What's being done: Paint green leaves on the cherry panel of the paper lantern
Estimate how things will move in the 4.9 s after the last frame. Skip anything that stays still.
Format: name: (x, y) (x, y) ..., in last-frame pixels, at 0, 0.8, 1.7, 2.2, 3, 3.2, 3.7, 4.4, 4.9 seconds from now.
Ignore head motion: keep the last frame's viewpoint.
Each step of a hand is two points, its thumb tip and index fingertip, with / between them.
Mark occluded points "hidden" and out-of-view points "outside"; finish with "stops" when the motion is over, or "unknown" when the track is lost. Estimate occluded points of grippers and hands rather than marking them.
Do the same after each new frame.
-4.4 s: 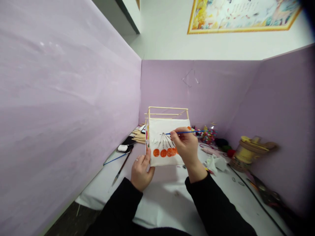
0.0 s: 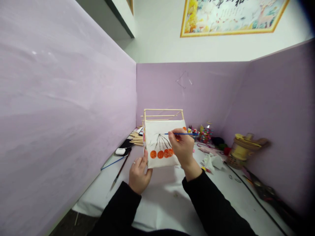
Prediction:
thin blue paintbrush: (179, 134) (176, 135) (173, 137) (170, 138) (172, 137) (175, 135) (172, 137) (171, 139) (171, 140)
right hand: (171, 133)/(170, 134) (166, 134)/(166, 136) (165, 136)/(165, 139) (162, 139)/(162, 141) (162, 137)/(163, 139) (165, 135)/(165, 137) (163, 137)/(164, 140) (166, 142)/(164, 143) (164, 144)/(163, 144)

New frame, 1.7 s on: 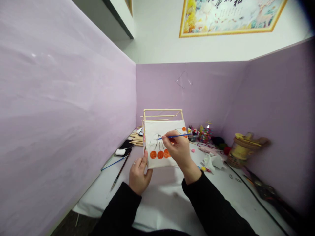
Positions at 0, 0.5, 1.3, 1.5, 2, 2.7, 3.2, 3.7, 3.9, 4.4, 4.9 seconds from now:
thin blue paintbrush: (173, 137) (170, 139) (171, 138) (174, 136) (172, 138) (171, 139) (171, 141) (212, 134) (239, 134) (207, 154) (201, 156)
right hand: (164, 136)/(164, 139) (161, 139)/(162, 141) (162, 137)/(163, 140) (165, 136)/(165, 138) (162, 138)/(163, 140) (165, 143)/(164, 143) (164, 144)/(162, 145) (193, 132)/(193, 131) (221, 131)/(222, 129) (204, 151)/(204, 156) (198, 154)/(199, 160)

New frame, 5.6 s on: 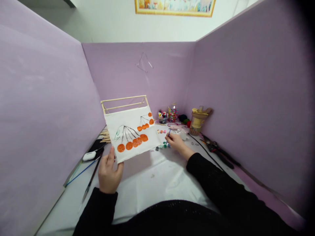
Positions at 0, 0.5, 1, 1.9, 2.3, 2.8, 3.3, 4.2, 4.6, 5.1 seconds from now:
thin blue paintbrush: (168, 136) (169, 136) (170, 135) (136, 131) (135, 130) (134, 130) (134, 131) (134, 133) (132, 135) (131, 137)
right hand: (166, 137)/(168, 140) (166, 137)/(168, 141) (167, 135)/(169, 138) (128, 135)/(127, 136) (128, 134)/(127, 135) (127, 133)/(127, 134) (127, 134)/(127, 136) (125, 137)/(127, 138) (123, 138)/(125, 139) (122, 139)/(123, 140)

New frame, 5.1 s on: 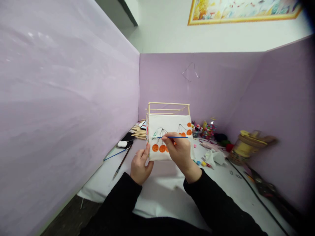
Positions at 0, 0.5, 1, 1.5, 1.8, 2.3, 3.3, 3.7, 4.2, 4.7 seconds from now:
thin blue paintbrush: (172, 138) (172, 136) (177, 133) (177, 134) (173, 135) (233, 139) (205, 155) stops
right hand: (163, 137)/(163, 138) (164, 136)/(164, 137) (169, 134)/(167, 135) (168, 134)/(167, 136) (166, 135)/(165, 137) (223, 136)/(223, 137) (201, 155)/(200, 157) stops

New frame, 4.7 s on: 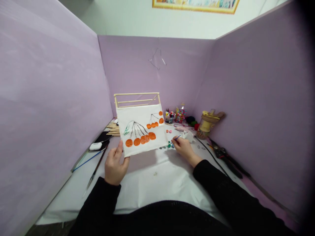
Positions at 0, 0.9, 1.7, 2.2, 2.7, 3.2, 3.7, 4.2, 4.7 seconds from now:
thin blue paintbrush: (176, 139) (174, 139) (177, 138) (176, 139) (177, 138) (176, 138) (207, 133) (144, 126) (143, 126)
right hand: (173, 140)/(173, 143) (171, 141)/(171, 143) (174, 139)/(175, 142) (174, 140)/(174, 143) (174, 140)/(174, 142) (173, 140)/(173, 143) (198, 132)/(195, 134) (137, 126)/(137, 129) (135, 128)/(136, 129)

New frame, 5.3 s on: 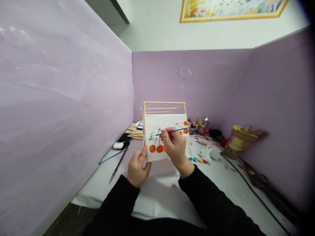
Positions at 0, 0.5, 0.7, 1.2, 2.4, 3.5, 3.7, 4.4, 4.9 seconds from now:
thin blue paintbrush: (170, 132) (174, 131) (170, 133) (173, 131) (177, 129) (172, 131) (174, 132) (234, 139) (201, 148)
right hand: (164, 132)/(163, 134) (167, 131)/(166, 133) (164, 133)/(163, 135) (167, 131)/(166, 134) (171, 129)/(169, 132) (166, 132)/(164, 134) (167, 132)/(165, 134) (226, 138)/(224, 137) (198, 148)/(198, 152)

